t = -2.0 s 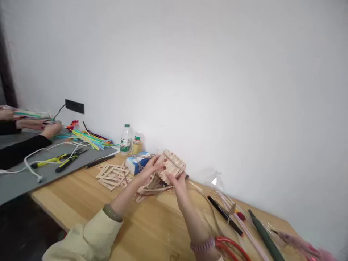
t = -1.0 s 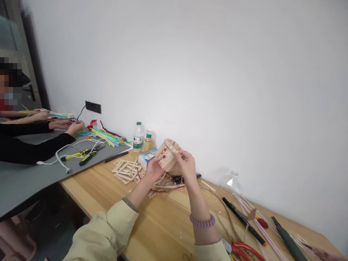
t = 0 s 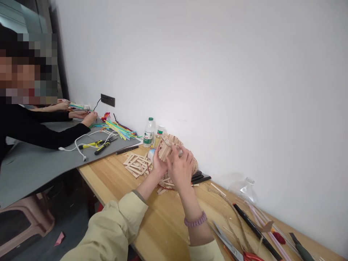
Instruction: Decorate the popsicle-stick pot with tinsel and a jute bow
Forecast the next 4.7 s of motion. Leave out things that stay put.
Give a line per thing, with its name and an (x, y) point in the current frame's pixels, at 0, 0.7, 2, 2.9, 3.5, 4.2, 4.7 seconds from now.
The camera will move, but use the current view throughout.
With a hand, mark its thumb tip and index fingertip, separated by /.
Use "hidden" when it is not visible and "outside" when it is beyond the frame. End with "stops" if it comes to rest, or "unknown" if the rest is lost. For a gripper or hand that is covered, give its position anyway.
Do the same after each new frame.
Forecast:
popsicle-stick pot: (169, 146) (168, 144) (168, 144) (190, 155) (221, 195) (217, 187) (218, 184)
right hand: (170, 158)/(172, 145) (165, 159)/(165, 146) (164, 159)/(165, 148) (191, 158)/(207, 147) (231, 207)/(237, 178) (218, 203)/(217, 201) (228, 207)/(225, 208)

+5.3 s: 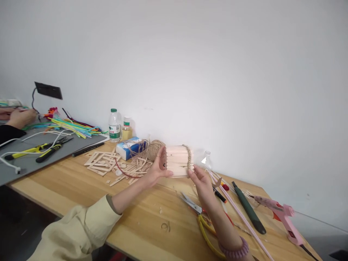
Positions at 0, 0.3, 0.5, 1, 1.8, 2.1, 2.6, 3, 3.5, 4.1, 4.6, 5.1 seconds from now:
popsicle-stick pot: (179, 161) (180, 161) (180, 161) (183, 161) (174, 159) (176, 163) (179, 163) (180, 154) (176, 171) (182, 163) (178, 159) (179, 160)
left hand: (173, 172)/(166, 146) (173, 174)/(168, 147) (169, 162)/(168, 147) (174, 174)/(167, 147) (176, 176)/(158, 147) (176, 179)/(159, 150) (177, 179)/(166, 149) (175, 167)/(168, 151) (167, 173)/(169, 168) (173, 170)/(175, 157) (171, 170)/(172, 157) (170, 177)/(169, 153)
right hand: (189, 169)/(183, 164) (189, 170)/(185, 169) (193, 167)/(186, 163) (197, 165)/(191, 161) (179, 178)/(194, 161) (179, 179)/(198, 158) (175, 179)/(192, 156) (180, 164)/(194, 155) (199, 161)/(182, 162) (187, 167)/(195, 156) (185, 170)/(195, 155) (180, 173)/(191, 154)

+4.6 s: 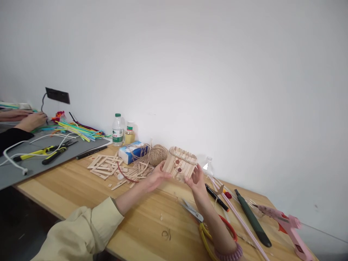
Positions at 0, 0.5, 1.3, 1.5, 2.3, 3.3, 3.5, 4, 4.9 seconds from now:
popsicle-stick pot: (180, 165) (181, 165) (181, 171) (182, 172) (176, 160) (164, 160) (163, 161) (160, 165) (168, 166)
left hand: (173, 176)/(174, 163) (171, 183)/(171, 158) (171, 183)/(172, 154) (172, 178)/(171, 153) (170, 172)/(162, 154) unknown
right hand: (186, 175)/(196, 161) (182, 178)/(193, 160) (181, 182)/(192, 162) (184, 180)/(196, 160) (182, 178)/(193, 162) (161, 189)/(158, 170) (161, 192)/(155, 175) (157, 198)/(151, 184) (168, 185)/(168, 172)

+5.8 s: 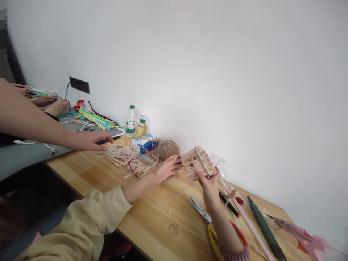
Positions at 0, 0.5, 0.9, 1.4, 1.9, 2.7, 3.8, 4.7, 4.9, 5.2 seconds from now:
popsicle-stick pot: (198, 164) (190, 171) (188, 172) (187, 173) (194, 176) (191, 176) (184, 192) (180, 187) (180, 188) (177, 182)
silver tinsel stem: (129, 152) (135, 151) (141, 153) (156, 158) (173, 197) (199, 191) (204, 221) (228, 221) (206, 151) (244, 189)
dark red pipe cleaner: (134, 172) (134, 172) (149, 179) (151, 180) (158, 217) (154, 219) (141, 163) stops
cream pipe cleaner: (157, 151) (157, 151) (158, 158) (159, 163) (158, 199) (160, 161) (158, 156) stops
left hand: (177, 157)/(183, 157) (139, 163)/(141, 162) (145, 156)/(146, 157) (167, 143)/(170, 144) (185, 174)/(195, 174) (177, 190)/(177, 185) (185, 192)/(185, 185) (181, 185)/(184, 183) (179, 189)/(183, 187) (176, 190)/(179, 185)
right hand: (198, 168)/(215, 165) (187, 174)/(199, 164) (187, 176)/(202, 163) (191, 177)/(190, 177) (206, 179)/(201, 176) (194, 174)/(195, 173) (197, 179)/(196, 182) (210, 175)/(212, 184) (201, 172)/(206, 178) (203, 174)/(201, 183)

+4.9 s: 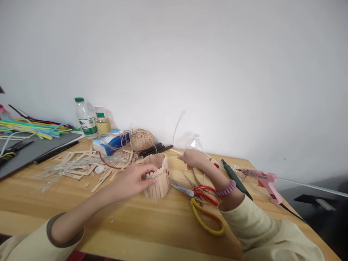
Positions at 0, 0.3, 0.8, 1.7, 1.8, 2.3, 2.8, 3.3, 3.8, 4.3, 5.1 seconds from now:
popsicle-stick pot: (156, 177) (153, 172) (152, 172) (152, 172) (152, 172) (153, 173) (159, 162) (156, 164) (156, 161) (154, 160) (152, 163)
silver tinsel stem: (176, 130) (215, 158) (104, 163) (161, 177) (162, 177) (148, 202) (156, 175) (154, 175) (154, 181) (154, 184) (151, 187)
left hand: (154, 179)/(159, 175) (151, 181)/(154, 174) (158, 224)/(160, 203) (148, 195)/(150, 198) (152, 198)/(153, 198) (165, 171)/(153, 176) (154, 168)/(157, 169) (152, 175)/(160, 167) (150, 177)/(159, 172) (150, 178)/(160, 166) (150, 185)/(153, 179)
right hand: (177, 153)/(183, 157) (178, 155)/(178, 164) (166, 222)/(160, 229) (156, 186)/(157, 197) (155, 186)/(157, 197) (158, 186)/(160, 195) (164, 189)/(162, 200) (165, 194)/(162, 206) (166, 194)/(164, 211) (166, 192)/(166, 210) (163, 198)/(168, 214)

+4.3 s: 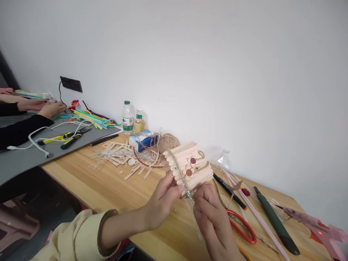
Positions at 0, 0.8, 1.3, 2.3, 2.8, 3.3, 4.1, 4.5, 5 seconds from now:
popsicle-stick pot: (188, 168) (185, 170) (184, 172) (185, 165) (196, 199) (202, 181) (206, 158) stops
silver tinsel stem: (187, 191) (185, 193) (187, 201) (190, 197) (208, 238) (233, 168) (258, 144) (244, 154) (242, 161)
left hand: (184, 184)/(193, 175) (185, 191)/(187, 185) (183, 194)/(178, 198) (191, 184)/(192, 174) (198, 178)/(200, 191) (214, 150)/(215, 155) (206, 146)/(201, 127) (205, 145)/(201, 128) (207, 148)/(204, 128)
right hand: (198, 203)/(198, 220) (195, 208)/(200, 225) (196, 210)/(202, 228) (195, 204)/(198, 221) (223, 170)/(219, 178) (219, 165)/(213, 173) (255, 150)/(242, 156) (232, 156)/(230, 163) (229, 158)/(236, 172)

